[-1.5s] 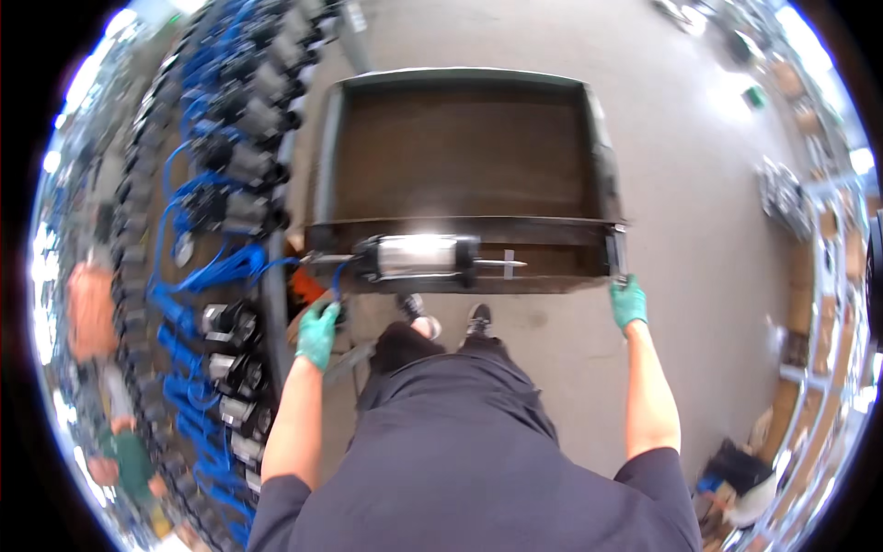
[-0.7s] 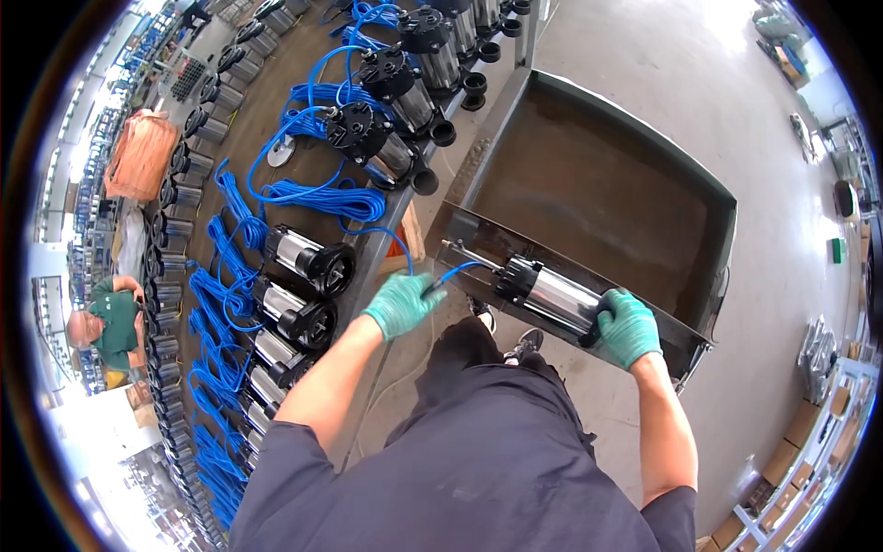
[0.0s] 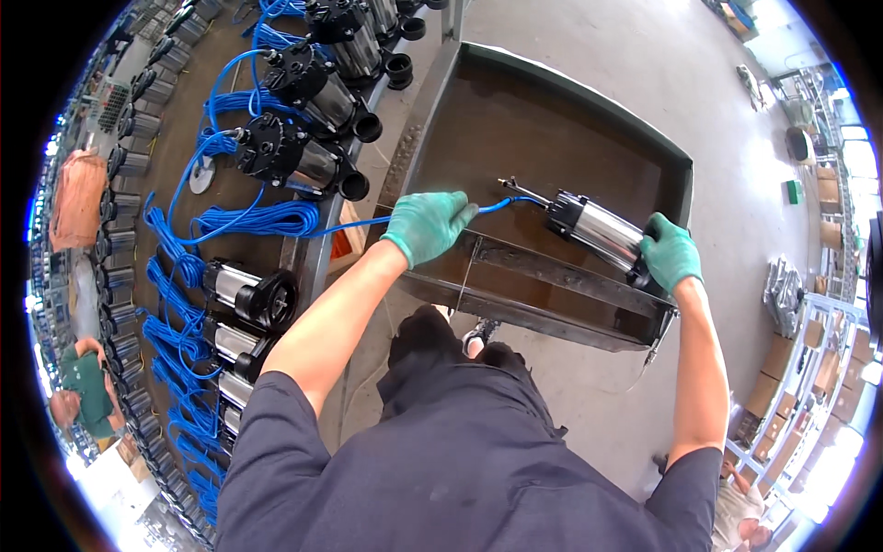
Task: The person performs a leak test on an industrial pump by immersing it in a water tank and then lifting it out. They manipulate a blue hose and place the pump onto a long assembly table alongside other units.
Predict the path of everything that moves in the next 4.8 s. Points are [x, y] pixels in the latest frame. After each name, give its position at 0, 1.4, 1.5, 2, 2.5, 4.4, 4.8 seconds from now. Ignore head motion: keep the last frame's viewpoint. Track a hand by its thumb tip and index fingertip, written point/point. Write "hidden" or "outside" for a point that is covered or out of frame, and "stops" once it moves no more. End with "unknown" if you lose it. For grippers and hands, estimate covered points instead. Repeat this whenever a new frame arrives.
steel and black pump with blue cable: [604, 235] [587, 183] [598, 190] [615, 206] [612, 204] [615, 204] [663, 223]
left hand: [472, 209]/[453, 213] [457, 185]/[449, 176] [458, 182]/[450, 170] [452, 182]/[437, 188] [449, 185]/[434, 190] [446, 187]/[436, 187] [515, 194]/[516, 186]
right hand: [648, 238]/[651, 230] [641, 264]/[643, 257] [642, 262]/[643, 260] [636, 255]/[635, 265] stops

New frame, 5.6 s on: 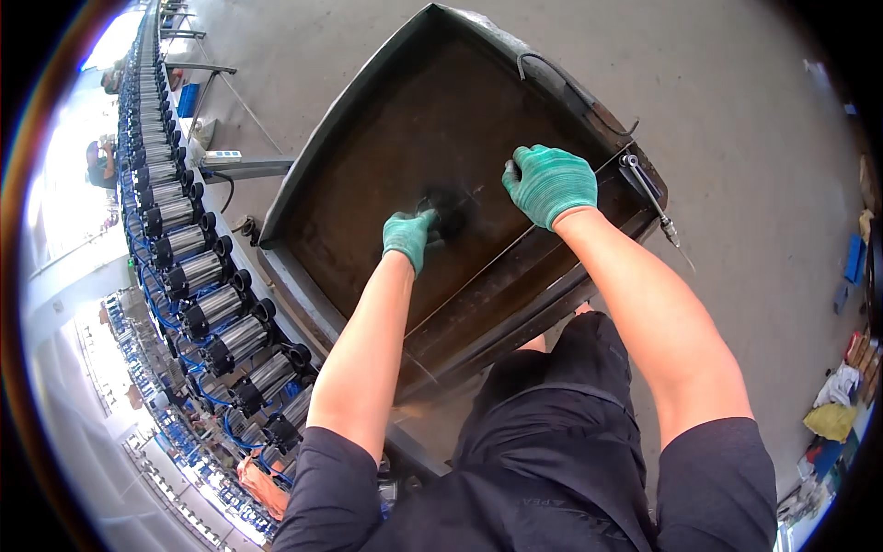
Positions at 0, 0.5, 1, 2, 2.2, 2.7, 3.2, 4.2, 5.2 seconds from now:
steel and black pump with blue cable: [435, 218] [419, 241] [418, 246] [421, 246] [418, 250] [354, 336] [413, 385] [454, 365] [454, 365]
metal T-handle test fitting: [453, 225] [453, 225] [453, 225] [453, 225] [453, 225] [453, 225] [500, 285] [557, 256] [557, 259]
metal T-handle test fitting: [287, 378] [287, 378] [287, 378] [287, 378] [287, 378] [287, 378] [287, 378] [400, 397] [402, 391]
left hand: [433, 209]/[424, 214] [424, 244]/[415, 250] [424, 257]/[416, 261] [428, 257]/[420, 268] [413, 260]/[406, 271] [360, 338]/[353, 365] [460, 354]/[446, 370] [397, 386]/[396, 373] [414, 385]/[403, 368]
right hand: [514, 164]/[528, 170] [512, 165]/[525, 169] [513, 165]/[527, 171] [514, 163]/[527, 167] [514, 164]/[527, 168] [453, 257]/[456, 245] [503, 299]/[502, 289] [565, 281]/[558, 268] [545, 261]/[555, 274]

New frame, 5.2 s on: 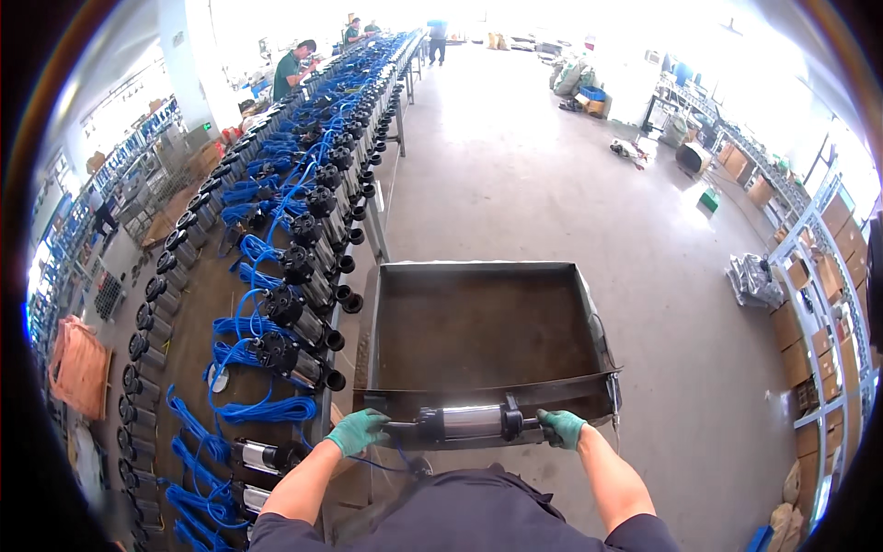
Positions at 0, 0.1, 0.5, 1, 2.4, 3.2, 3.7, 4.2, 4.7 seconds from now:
steel and black pump with blue cable: [469, 422] [469, 422] [469, 422] [469, 422] [469, 422] [472, 421] [535, 406] [520, 404] [524, 404]
metal T-handle test fitting: [537, 422] [533, 422] [538, 423] [532, 421] [545, 415] [579, 395] [608, 391] stops
metal T-handle test fitting: [395, 425] [393, 425] [395, 425] [389, 425] [365, 442] [370, 401] stops
left hand: [385, 437]/[388, 421] [384, 430]/[385, 421] [388, 428]/[388, 419] [384, 423]/[383, 419] [373, 438]/[373, 440] [396, 427]/[399, 418] [463, 416]/[479, 416] stops
right hand: [538, 412]/[537, 424] [537, 412]/[533, 418] [543, 425]/[534, 416] [540, 432]/[530, 424] [541, 428]/[531, 416] [588, 400]/[587, 392] [601, 400]/[604, 396] [550, 407]/[551, 403] [550, 407]/[552, 404]

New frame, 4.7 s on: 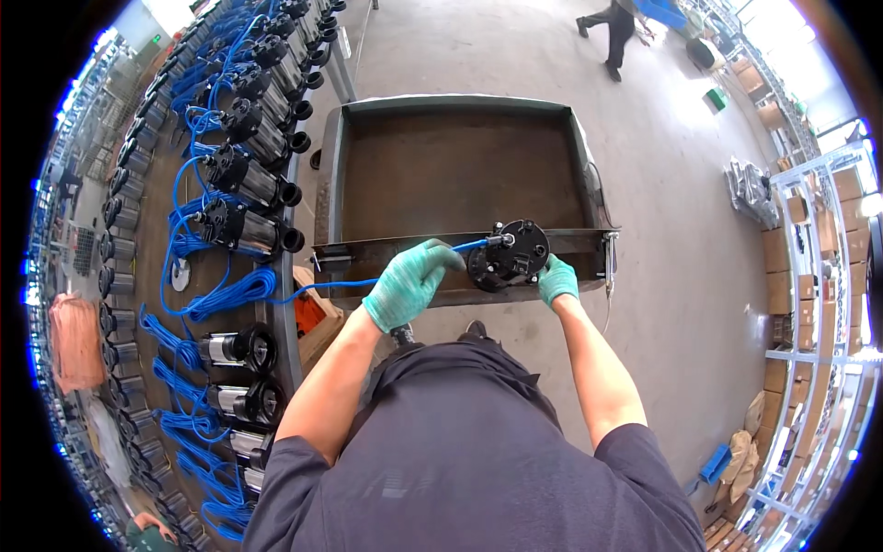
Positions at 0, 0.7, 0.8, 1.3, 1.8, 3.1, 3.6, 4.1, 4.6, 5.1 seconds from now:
steel and black pump with blue cable: [510, 257] [432, 271] [440, 271] [435, 274] [260, 287] [234, 291] stops
steel and black pump with blue cable: [243, 230] [243, 230] [243, 230] [243, 230] [243, 230] [273, 234] [445, 263] [451, 269] [430, 272] [423, 268]
coiled blue cable: [232, 295] [232, 295] [232, 295] [221, 298] [167, 312] stops
left hand: [438, 266]/[457, 264] [324, 283]/[328, 272] [320, 284]/[322, 269] [281, 273]/[283, 270] [181, 308]/[182, 304] [236, 192]/[257, 210] [354, 233]/[369, 240] [372, 274]/[372, 284] [406, 293]/[375, 273] [400, 290]/[374, 273]
right hand: [538, 263]/[540, 260] [477, 252]/[477, 246] [478, 249]/[479, 237] [464, 264]/[464, 248] [271, 272]/[285, 260] [392, 271]/[393, 267] [514, 268]/[505, 253] [481, 260]/[494, 240] [599, 284]/[608, 285] [603, 256]/[601, 261]

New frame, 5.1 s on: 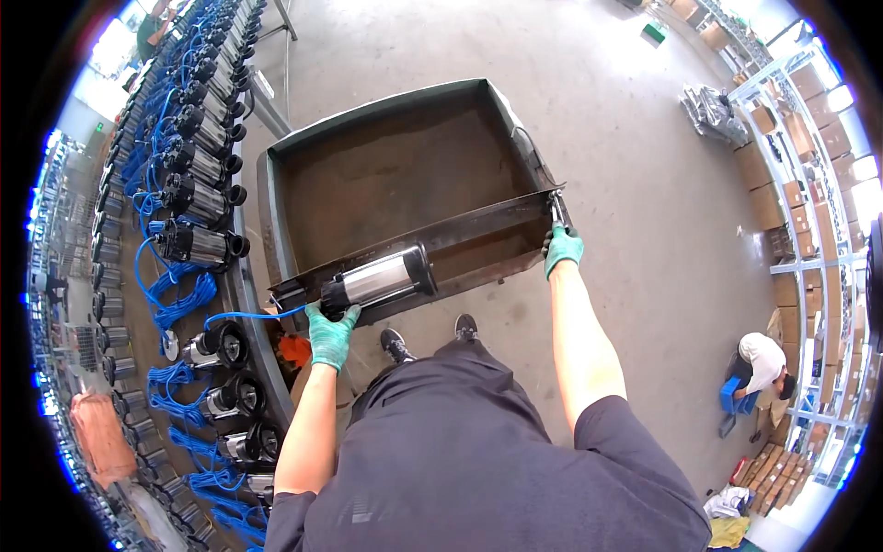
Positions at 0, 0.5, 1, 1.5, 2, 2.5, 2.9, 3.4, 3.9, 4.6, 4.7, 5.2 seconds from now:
metal T-handle test fitting: [556, 221] [454, 265] [450, 265] [451, 263] [451, 263] [458, 262] [457, 261] [455, 264] [456, 264] [447, 265] [451, 263] [453, 259]
right hand: [556, 219]/[556, 224] [469, 263]/[462, 260] [456, 250]/[463, 253] [455, 249]/[456, 264] [461, 243]/[448, 247] [459, 246]/[464, 259] [459, 248]/[465, 269] [463, 261]/[459, 251] [462, 270]/[461, 260] [457, 272]/[451, 261] [452, 259]/[456, 260] [562, 242]/[579, 237]

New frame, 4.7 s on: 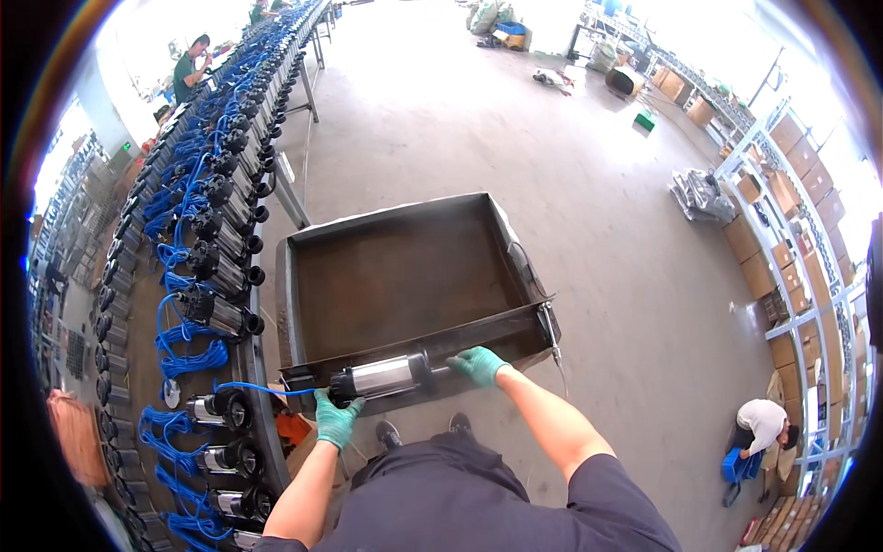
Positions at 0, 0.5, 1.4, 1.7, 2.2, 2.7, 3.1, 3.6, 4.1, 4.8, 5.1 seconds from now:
metal T-handle test fitting: [297, 378] [297, 378] [297, 378] [297, 378] [297, 378] [297, 378] [297, 378] [297, 378] [297, 378] [314, 395] [319, 390]
metal air gun with hose: [549, 326] [536, 326] [483, 377] [480, 377] [481, 379] [513, 357] [547, 327] stops
left hand: [363, 401]/[336, 385] [359, 402]/[336, 390] [357, 405]/[328, 392] [356, 404]/[330, 392] [360, 404]/[330, 392] [359, 403]/[331, 388] [360, 403]/[333, 391] [313, 382]/[302, 376] [283, 374]/[288, 378] [306, 393]/[313, 396] [309, 383]/[319, 392]
right hand: [448, 363]/[451, 364] [549, 346]/[566, 340] [475, 353]/[466, 359] [473, 351]/[464, 359] [472, 350]/[466, 359] [507, 342]/[508, 336] [543, 306]/[547, 308] [421, 337]/[426, 329] [407, 344]/[413, 342] stops

